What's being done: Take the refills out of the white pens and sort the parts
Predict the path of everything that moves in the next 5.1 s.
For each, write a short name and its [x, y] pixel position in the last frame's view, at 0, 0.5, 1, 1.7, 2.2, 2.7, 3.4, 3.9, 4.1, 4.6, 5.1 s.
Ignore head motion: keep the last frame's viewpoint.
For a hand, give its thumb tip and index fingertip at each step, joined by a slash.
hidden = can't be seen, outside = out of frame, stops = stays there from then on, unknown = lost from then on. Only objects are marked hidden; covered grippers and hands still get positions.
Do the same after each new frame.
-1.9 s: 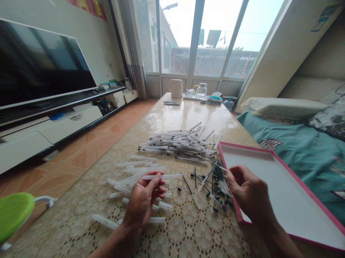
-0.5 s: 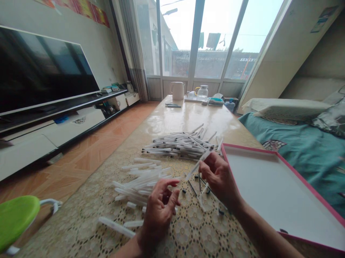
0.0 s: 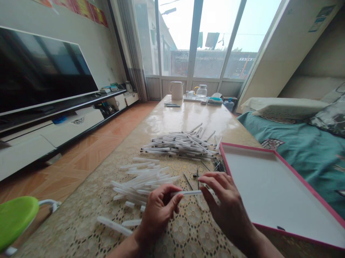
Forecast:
white pen: [191, 193] [183, 198] [182, 195] [192, 191] [189, 191] [179, 187] [177, 186] stops
left hand: [182, 194]/[182, 194] [180, 190]/[181, 197] [177, 186]/[179, 193] [167, 180]/[168, 185] [174, 186]/[169, 174] [174, 185]/[173, 186] [171, 183]/[169, 184] stops
right hand: [203, 186]/[201, 182] [187, 204]/[188, 215] [187, 201]/[190, 208] [197, 196]/[199, 202] [193, 198]/[192, 202] [201, 190]/[201, 204] [197, 194]/[196, 198] [198, 194]/[197, 193] [200, 192]/[199, 202] [198, 194]/[197, 194] [200, 193]/[198, 199]

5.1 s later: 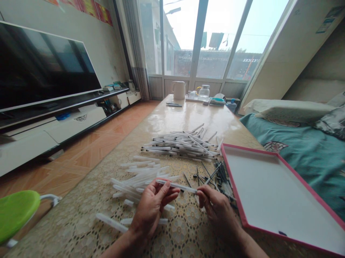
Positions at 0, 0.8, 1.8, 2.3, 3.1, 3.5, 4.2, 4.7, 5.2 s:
white pen: [177, 186] [176, 185] [158, 174] hidden hidden hidden hidden hidden hidden
white pen: hidden hidden hidden hidden hidden hidden [201, 182] [190, 189] [179, 208]
left hand: [172, 183]/[169, 184] [171, 182]/[169, 184] [155, 176]/[154, 174] [176, 208]/[177, 181] [157, 183]/[165, 167] [154, 201]/[159, 194] [166, 203]/[170, 195] [169, 194]/[171, 197] [172, 207]/[173, 206]
right hand: [200, 194]/[198, 200] [199, 195]/[197, 195] [224, 178]/[226, 183] [217, 181]/[216, 178] [193, 180]/[190, 180] [194, 159]/[189, 160] [195, 182]/[198, 185] [212, 184]/[212, 187] [189, 216]/[190, 222]

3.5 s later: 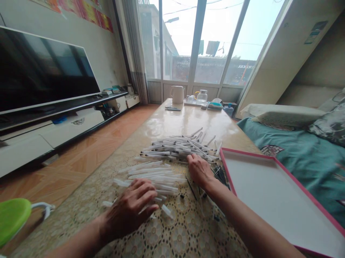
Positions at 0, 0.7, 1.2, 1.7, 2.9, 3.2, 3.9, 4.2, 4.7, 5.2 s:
white pen: hidden [202, 187] [191, 195] [180, 215] [183, 221] [201, 190] [181, 211] [177, 200] stops
left hand: [155, 208]/[159, 200] [166, 209]/[171, 202] [170, 200]/[171, 203] [173, 214]/[174, 213] [176, 220]/[169, 227] [165, 197]/[162, 203] [178, 210]/[177, 209] [169, 197]/[167, 198] [166, 194]/[163, 198] [167, 194]/[164, 198]
right hand: [194, 163]/[189, 164] [195, 188]/[198, 190] [212, 189]/[212, 192] [190, 223]/[191, 229] [191, 227]/[196, 229] [206, 197]/[206, 201] [188, 213]/[189, 222] [200, 203]/[200, 220] [196, 208]/[197, 213] [200, 203]/[202, 217]

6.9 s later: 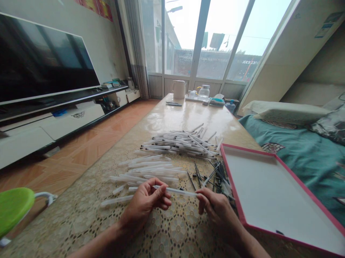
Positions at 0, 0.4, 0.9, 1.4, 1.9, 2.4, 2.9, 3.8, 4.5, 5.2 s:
white pen: [175, 191] [176, 191] [176, 190] [163, 182] [161, 212] [148, 245] [161, 230] hidden hidden hidden
small black pen tip: hidden [194, 200] [186, 204] stops
white pen: hidden hidden hidden hidden hidden [199, 144] [210, 152] [217, 208] [176, 204] [181, 201]
left hand: [168, 187]/[165, 190] [167, 187]/[165, 189] [167, 186]/[165, 189] [156, 179]/[153, 182] [157, 186]/[157, 185] [161, 193]/[162, 197] [154, 227]/[158, 227] [169, 209]/[171, 214] [172, 208]/[174, 207] [171, 199]/[166, 209]
right hand: [199, 197]/[197, 202] [198, 197]/[195, 202] [198, 198]/[196, 204] [232, 182]/[237, 192] [214, 180]/[218, 191] [206, 150]/[207, 148] [215, 157]/[214, 155] [220, 212]/[221, 212] [181, 208]/[183, 216] [191, 203]/[198, 209]

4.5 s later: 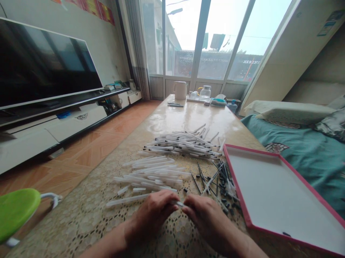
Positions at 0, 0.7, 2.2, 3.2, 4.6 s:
white pen: [180, 204] [185, 201] [184, 183] [178, 185] [179, 185]
left hand: [177, 208]/[179, 207] [175, 199]/[171, 209] [179, 178]/[176, 179] [181, 183]/[182, 185] [181, 184]/[182, 184]
right hand: [186, 209]/[188, 216] [196, 203]/[202, 210] [204, 185]/[204, 198] [199, 191]/[199, 194] [199, 192]/[197, 193]

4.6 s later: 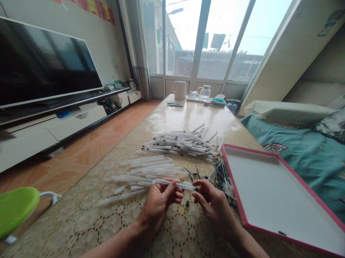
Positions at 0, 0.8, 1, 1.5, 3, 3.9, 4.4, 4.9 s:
white pen: hidden hidden hidden hidden hidden [206, 183] [186, 193] [187, 200]
left hand: [178, 183]/[179, 184] [179, 183]/[180, 184] [178, 183]/[179, 184] [176, 182]/[177, 183] [158, 171]/[149, 161] [177, 183]/[177, 180] [183, 190]/[181, 192] [185, 192]/[182, 201]
right hand: [196, 191]/[194, 192] [195, 192]/[195, 197] [198, 191]/[196, 198] [197, 190]/[197, 192] [181, 157]/[178, 155] [217, 180]/[212, 169] [193, 200]/[193, 204] [192, 205]/[195, 217]

